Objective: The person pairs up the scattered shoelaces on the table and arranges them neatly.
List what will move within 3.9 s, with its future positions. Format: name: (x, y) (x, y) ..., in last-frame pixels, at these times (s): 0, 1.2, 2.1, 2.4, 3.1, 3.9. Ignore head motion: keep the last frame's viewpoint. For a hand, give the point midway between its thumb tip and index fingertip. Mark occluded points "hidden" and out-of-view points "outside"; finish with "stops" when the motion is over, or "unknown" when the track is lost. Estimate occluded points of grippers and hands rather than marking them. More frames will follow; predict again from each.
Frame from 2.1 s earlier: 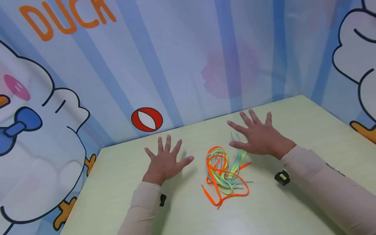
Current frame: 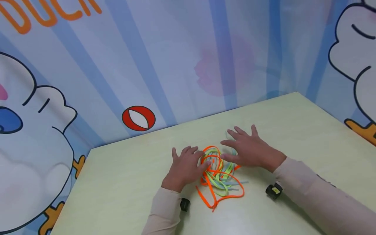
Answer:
orange shoelace: (212, 155) (212, 165) (213, 170) (213, 168) (208, 148) (203, 142)
left hand: (205, 155) (204, 164) (202, 164) (201, 161) (198, 151) (190, 142)
right hand: (219, 148) (220, 167) (223, 175) (223, 171) (218, 151) (216, 141)

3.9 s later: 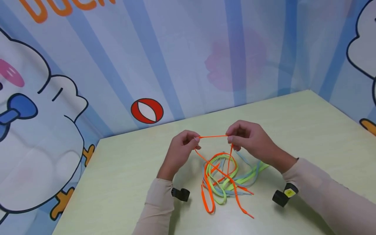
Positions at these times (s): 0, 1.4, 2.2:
orange shoelace: (211, 136) (204, 126) (205, 124)
left hand: (198, 136) (179, 126) (172, 125)
right hand: (224, 136) (233, 124) (241, 117)

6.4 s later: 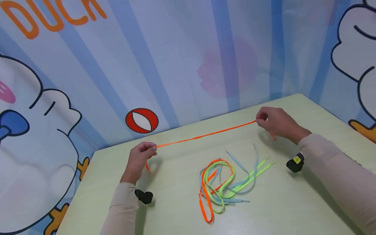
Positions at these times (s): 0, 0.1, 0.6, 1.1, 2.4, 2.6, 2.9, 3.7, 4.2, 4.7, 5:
orange shoelace: (206, 135) (207, 135) (209, 139) (209, 142) stops
left hand: (159, 144) (159, 145) (158, 149) (158, 152) (153, 151) (156, 150) (165, 150) (181, 151) (186, 151) (192, 152) (197, 152)
right hand: (252, 121) (253, 121) (256, 123) (259, 125) (257, 125) (255, 126) (248, 127) (234, 136) (227, 145) (223, 152) (222, 155)

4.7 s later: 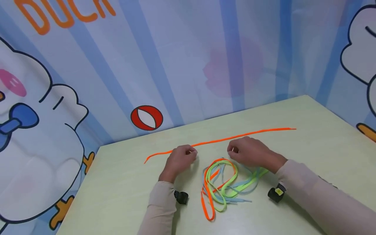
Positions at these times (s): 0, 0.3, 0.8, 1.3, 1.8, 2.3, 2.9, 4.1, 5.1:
orange shoelace: (206, 171) (206, 171) (206, 171) (206, 171) (208, 166) (208, 165) (209, 159) (211, 155) (208, 149)
left hand: (195, 150) (200, 151) (203, 153) (208, 156) (209, 158) (209, 158) (207, 159) (201, 156) (195, 149)
right hand: (226, 151) (225, 155) (224, 157) (225, 158) (227, 159) (224, 156) (221, 154) (223, 153) (221, 148)

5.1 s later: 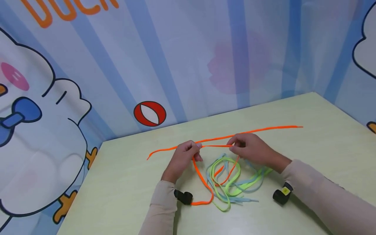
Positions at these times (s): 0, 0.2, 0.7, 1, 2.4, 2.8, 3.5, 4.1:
orange shoelace: (211, 146) (211, 144) (212, 144) (213, 144) (215, 137) (215, 134) (218, 131) (218, 128)
left hand: (199, 147) (198, 146) (198, 147) (198, 147) (191, 144) (187, 143) (186, 142) (179, 141)
right hand: (225, 146) (225, 142) (228, 139) (230, 138) (238, 127) (244, 121) (251, 112) (256, 109)

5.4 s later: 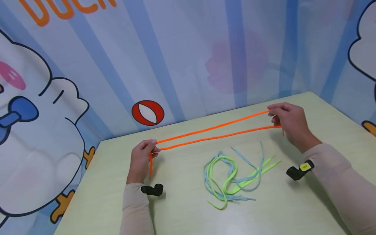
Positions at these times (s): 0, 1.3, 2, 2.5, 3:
orange shoelace: (214, 127) (213, 133) (214, 137) stops
left hand: (159, 138) (158, 143) (156, 146) stops
right hand: (263, 108) (261, 118) (266, 125) (268, 130) (267, 130)

